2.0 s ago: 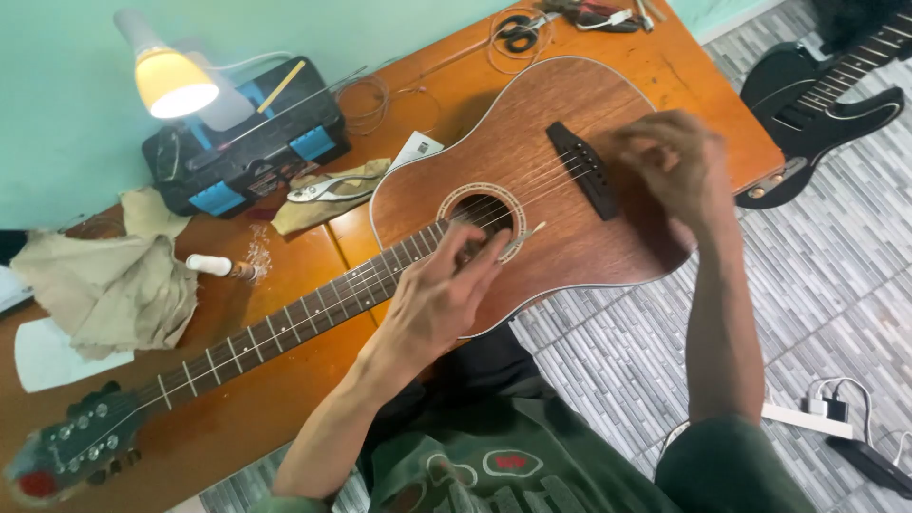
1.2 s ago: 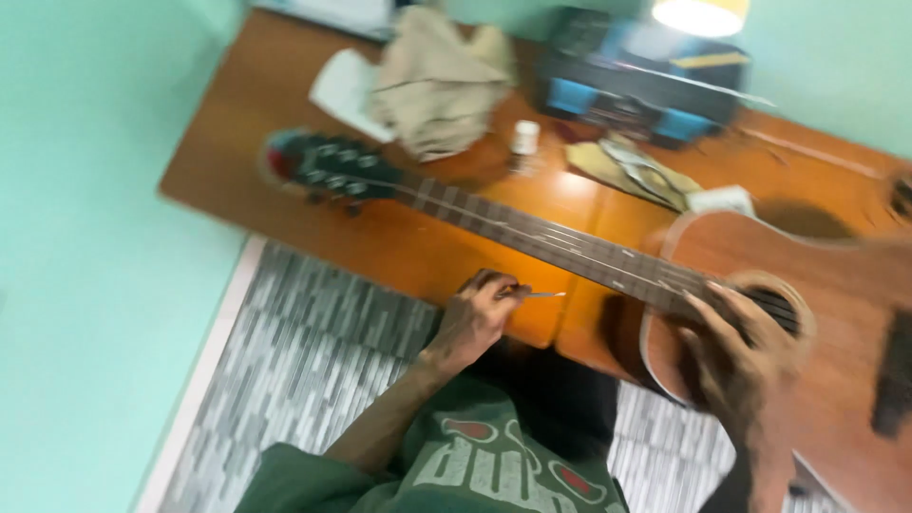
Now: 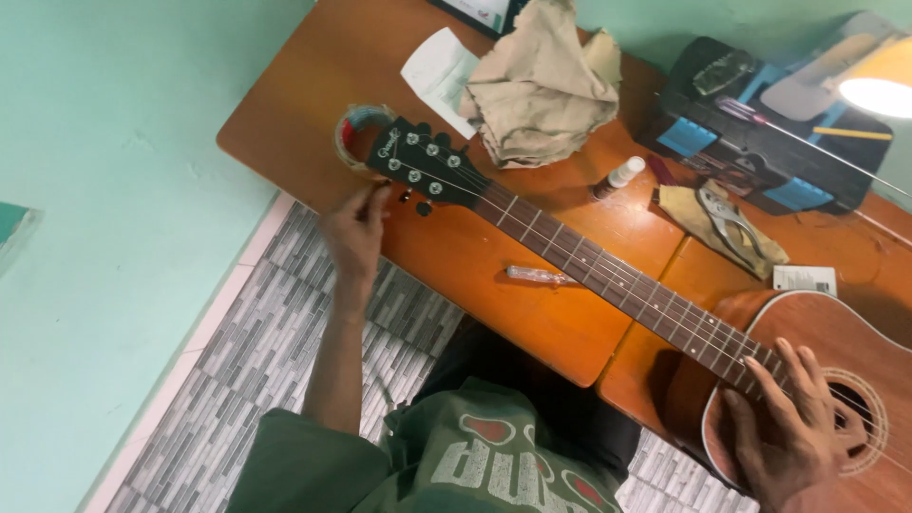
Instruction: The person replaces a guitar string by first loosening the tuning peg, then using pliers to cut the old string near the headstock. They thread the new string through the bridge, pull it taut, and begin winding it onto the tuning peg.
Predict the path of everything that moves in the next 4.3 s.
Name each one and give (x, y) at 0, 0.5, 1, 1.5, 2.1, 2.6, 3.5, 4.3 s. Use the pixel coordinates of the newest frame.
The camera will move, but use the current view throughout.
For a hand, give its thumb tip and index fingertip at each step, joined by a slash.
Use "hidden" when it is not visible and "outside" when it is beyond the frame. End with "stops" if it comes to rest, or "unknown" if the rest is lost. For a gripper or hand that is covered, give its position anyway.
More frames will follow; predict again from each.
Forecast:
left hand: (388, 195)/(384, 185) (378, 198)/(381, 199) (396, 197)/(392, 195) (389, 198)/(384, 203) (390, 197)/(387, 207) (380, 186)/(385, 198) (375, 199)/(376, 196) (384, 200)/(378, 196)

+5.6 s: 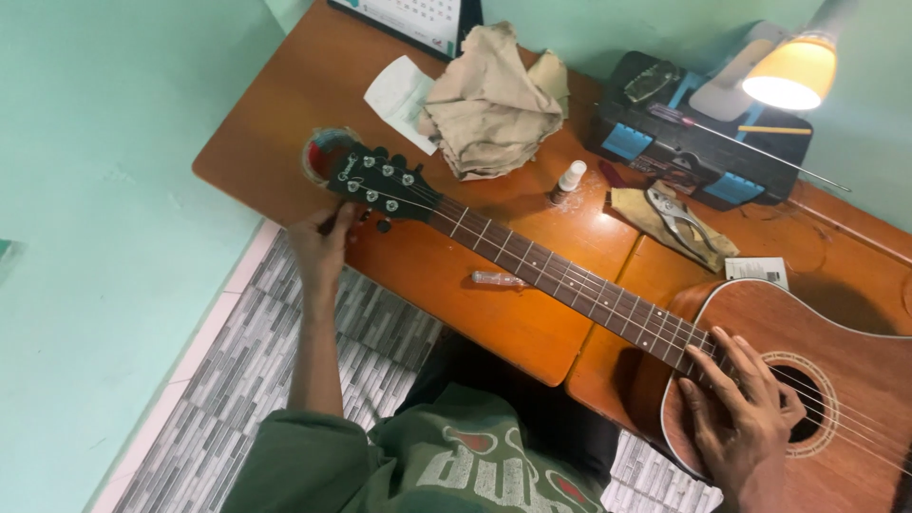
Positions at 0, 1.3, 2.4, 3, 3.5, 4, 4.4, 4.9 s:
left hand: (353, 208)/(357, 215) (349, 214)/(347, 213) (354, 213)/(356, 209) (352, 209)/(345, 208) (344, 214)/(338, 206) (334, 210)/(338, 208) (347, 213)/(343, 207) (348, 215)/(344, 205)
right hand: (685, 379)/(693, 347) (752, 406)/(733, 381) (653, 341)/(659, 341) (649, 320)/(638, 339) (643, 322)/(633, 345) stops

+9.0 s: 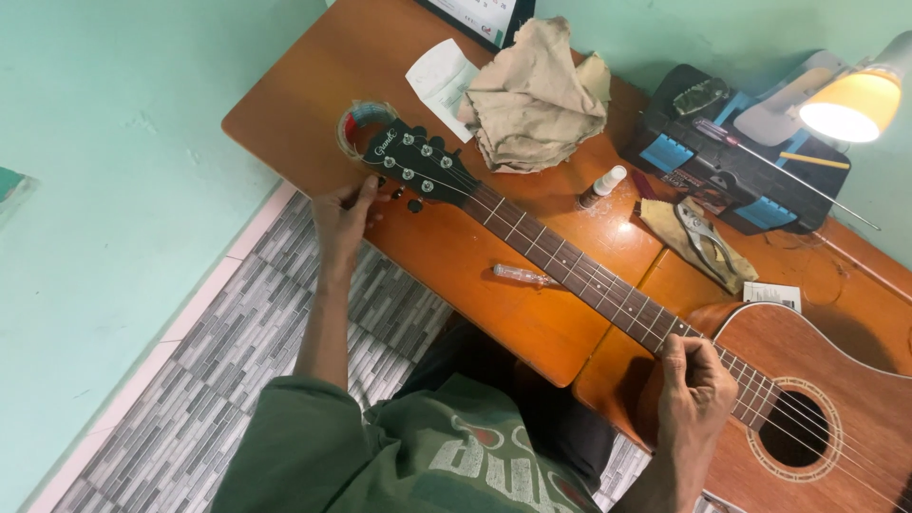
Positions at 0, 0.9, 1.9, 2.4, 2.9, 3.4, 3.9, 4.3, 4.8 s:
guitar string: (628, 316) (628, 316) (626, 316) (627, 317) (627, 313) (629, 309) (634, 296) (633, 319) (582, 438)
left hand: (378, 183)/(379, 183) (385, 189)/(375, 184) (381, 186)/(381, 183) (384, 188)/(380, 185) (392, 189)/(378, 178) (374, 157)/(395, 154) (399, 145)/(405, 150) (413, 160)/(419, 152) (510, 239)/(523, 236)
right hand: (672, 339)/(659, 355) (672, 340)/(659, 354) (671, 341)/(658, 355) (672, 340)/(658, 354) (676, 339)/(661, 355) (683, 341)/(667, 356) (680, 340)/(663, 355) (676, 341)/(664, 354) (645, 328)/(687, 293)

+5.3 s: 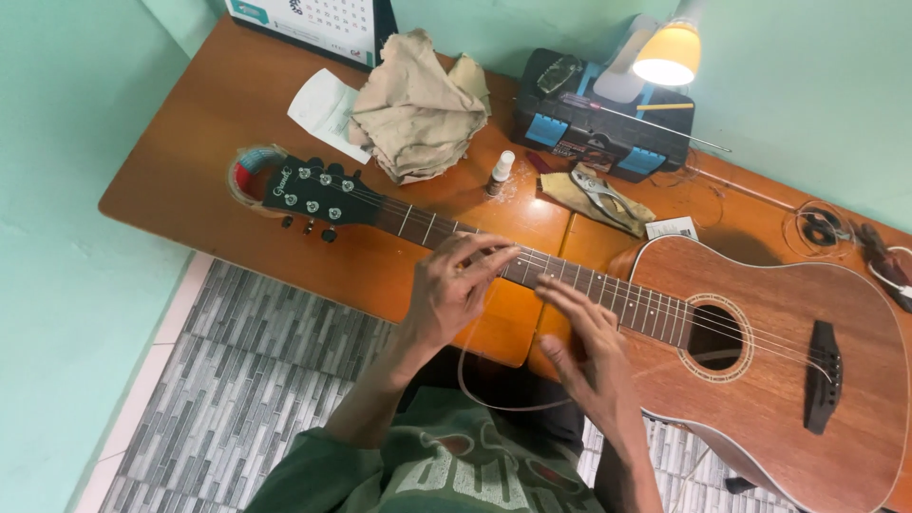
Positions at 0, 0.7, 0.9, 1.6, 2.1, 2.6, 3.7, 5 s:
guitar string: (534, 408) (549, 416) (553, 405) (569, 356) (585, 341) (560, 325) (563, 333) (565, 339)
metal pliers: (603, 195) (595, 187) (591, 186) (622, 189) (577, 224) (544, 270) (553, 270) (553, 274)
small yellowish cloth: (590, 201) (590, 201) (572, 190) (547, 239) (529, 225) stops
left hand: (498, 260)/(516, 251) (483, 316)/(530, 309) (488, 320)/(506, 285) (493, 249)/(508, 253) (484, 241)/(493, 245) (496, 249)/(507, 255) (513, 261)/(519, 270) (519, 273)/(517, 270)
right hand: (539, 340)/(538, 291) (614, 203)/(608, 184) (599, 203)/(602, 184) (617, 202)/(607, 200) (563, 240)/(558, 253) (545, 292)/(526, 293) (551, 285)/(538, 294) (539, 286)/(552, 303)

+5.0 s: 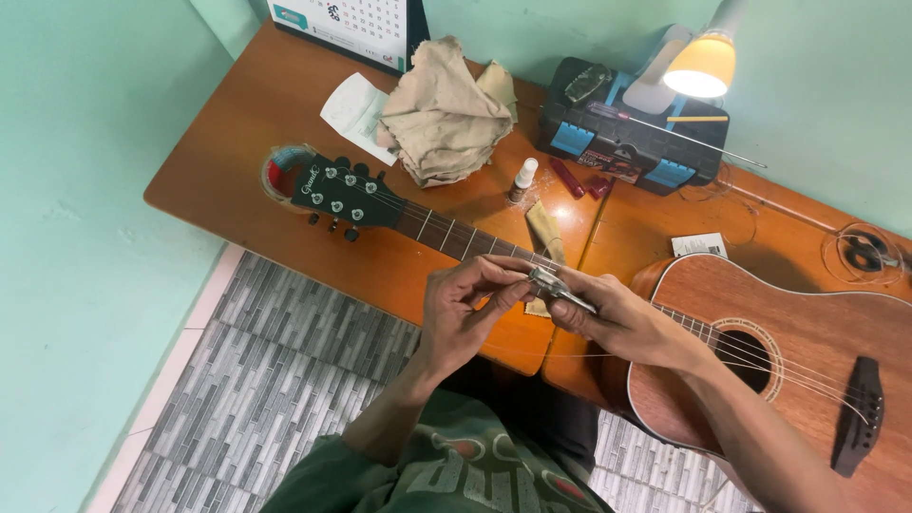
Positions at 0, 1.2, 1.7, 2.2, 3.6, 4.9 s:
guitar string: (570, 356) (574, 406) (562, 338) (564, 338) (563, 365) (567, 354)
metal pliers: (560, 291) (560, 285) (576, 267) (572, 267) (546, 299) (552, 308)
left hand: (527, 287)/(525, 284) (522, 282)/(523, 280) (516, 277)/(518, 276) (517, 276)/(521, 278) (508, 300)/(511, 306) (521, 308)/(515, 312)
right hand: (545, 302)/(558, 319) (555, 309)/(552, 315) (558, 281)/(558, 288) (570, 264)/(560, 279) (568, 325)/(542, 337) (573, 323)/(570, 338)

